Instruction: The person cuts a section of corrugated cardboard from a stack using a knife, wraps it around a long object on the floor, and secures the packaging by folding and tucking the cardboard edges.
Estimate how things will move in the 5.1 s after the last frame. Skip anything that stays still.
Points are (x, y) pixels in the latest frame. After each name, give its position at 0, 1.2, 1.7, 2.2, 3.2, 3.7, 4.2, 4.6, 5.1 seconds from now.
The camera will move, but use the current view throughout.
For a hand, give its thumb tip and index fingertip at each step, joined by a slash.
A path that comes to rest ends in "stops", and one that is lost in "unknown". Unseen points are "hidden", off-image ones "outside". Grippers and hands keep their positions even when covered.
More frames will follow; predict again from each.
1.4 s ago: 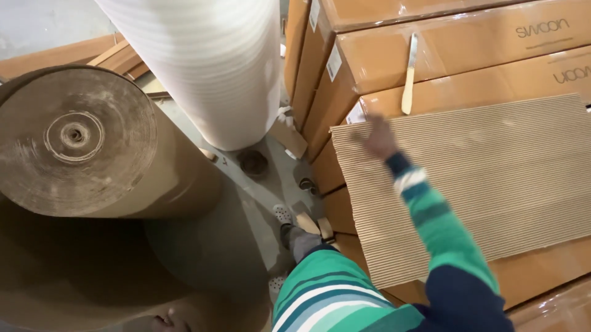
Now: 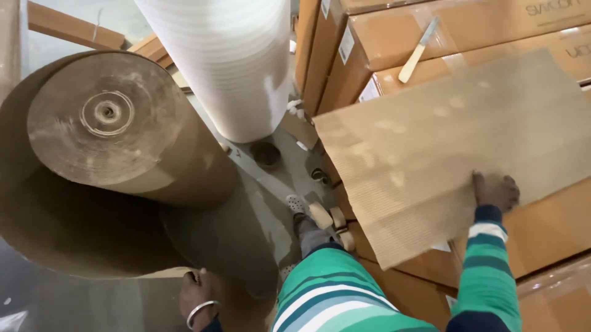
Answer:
cut corrugated cardboard sheet: (448, 148) hidden hidden (258, 107) (162, 297) (195, 247) (166, 271) (174, 296) (212, 293)
corrugated cardboard roll with long loose end: (92, 203) (86, 210) (91, 218) (80, 231) (62, 208) (78, 212) (73, 218) (64, 213) (84, 229)
left hand: (203, 269)/(195, 277) (203, 269)/(196, 274) (194, 283)/(189, 290) (177, 311)/(174, 313) outside (173, 328)/outside (170, 328)/outside outside outside

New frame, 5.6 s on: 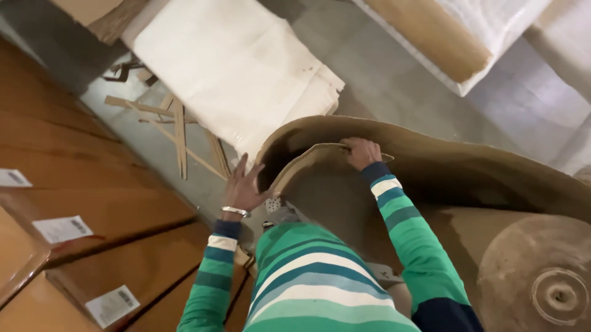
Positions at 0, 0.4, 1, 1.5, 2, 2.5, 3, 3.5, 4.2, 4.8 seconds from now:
cut corrugated cardboard sheet: (314, 161) (296, 157) (275, 149) (269, 154) (265, 157) (274, 154) (274, 152) (276, 148) (279, 143) (273, 144)
corrugated cardboard roll with long loose end: (452, 175) (429, 176) (408, 179) (425, 206) (356, 192) (365, 185) (360, 174) (368, 172) (371, 172) (355, 171)
left hand: (273, 192)/(262, 164) (251, 185)/(242, 164) (256, 193)/(235, 161) (231, 185)/(229, 172) (222, 181)/(222, 173) (224, 171)/(218, 166) (224, 166)/(219, 161) (216, 161)/(213, 159) (214, 155)/(209, 151) (211, 146)/(205, 136)
right hand: (343, 149)/(340, 143) (319, 141)/(322, 135) (294, 130)/(295, 126) (297, 135)/(296, 129) (298, 131)/(296, 125) (311, 123)/(312, 113) (315, 127)/(323, 118) (338, 119)/(334, 113) (343, 116)/(344, 111) (343, 119)/(338, 110)

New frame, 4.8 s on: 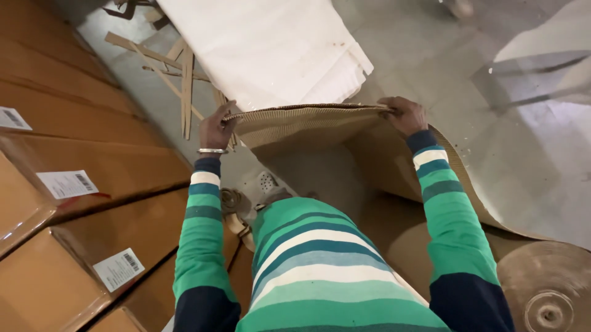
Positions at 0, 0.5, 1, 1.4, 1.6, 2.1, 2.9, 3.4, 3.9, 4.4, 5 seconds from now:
cut corrugated cardboard sheet: (305, 126) (305, 129) (300, 129) (302, 124) (301, 123) (303, 120) (303, 114) (306, 117) (285, 110) (373, 118) (383, 124)
corrugated cardboard roll with long loose end: (388, 171) (387, 172) (387, 170) (378, 174) (379, 175) (372, 169) (417, 175) (423, 175) (399, 161) (436, 180) (465, 185)
left hand: (237, 118)/(233, 106) (231, 121)/(232, 114) (227, 123)/(228, 117) (228, 117)/(230, 112) (230, 115)/(232, 109) (236, 115)/(237, 110) (236, 108)/(238, 103) (232, 113)/(236, 109) (230, 116)/(223, 115) (324, 143)/(317, 140) (362, 191)/(362, 170)
right hand: (384, 112)/(381, 102) (382, 113)/(378, 110) (375, 114)/(374, 111) (377, 114)/(375, 113) (381, 112)/(379, 108) (382, 106)/(378, 102) (361, 131)/(383, 107) (346, 222)/(367, 207) (339, 262)/(363, 263) (301, 159)/(331, 149) (353, 178)/(361, 174)

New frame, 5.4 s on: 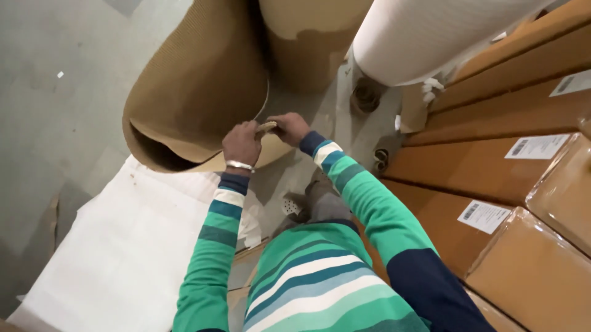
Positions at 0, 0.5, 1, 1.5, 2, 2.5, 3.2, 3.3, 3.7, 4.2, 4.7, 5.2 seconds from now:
cut corrugated cardboard sheet: (199, 155) (205, 138) (264, 125) (251, 124) (243, 123) (237, 117) (234, 120) (234, 120) (232, 122) (234, 124) (244, 124) (252, 128)
corrugated cardboard roll with long loose end: (212, 69) (235, 51) (241, 45) (228, 43) (221, 42) (225, 33) (225, 37) (225, 38) (226, 42) (226, 42) (232, 42) (240, 36)
left hand: (263, 135)/(256, 127) (263, 117)/(259, 118) (254, 116)/(249, 115) (246, 108)/(239, 108) (240, 106)/(234, 105) (232, 97)/(225, 98) (228, 104)/(216, 107) (229, 104)/(218, 106) (227, 105)/(222, 105) (227, 108)/(222, 105) (231, 105)/(222, 108) (233, 106)/(229, 104)
right hand: (270, 130)/(266, 123) (282, 116)/(278, 102) (287, 118)/(283, 103) (258, 114)/(261, 102) (254, 115)/(255, 92) (254, 117)/(257, 103) (255, 114)/(257, 105) (256, 115)/(255, 106) (253, 118)/(254, 108) (255, 119)/(255, 105) (360, 110)/(370, 100) (477, 174)/(495, 171)

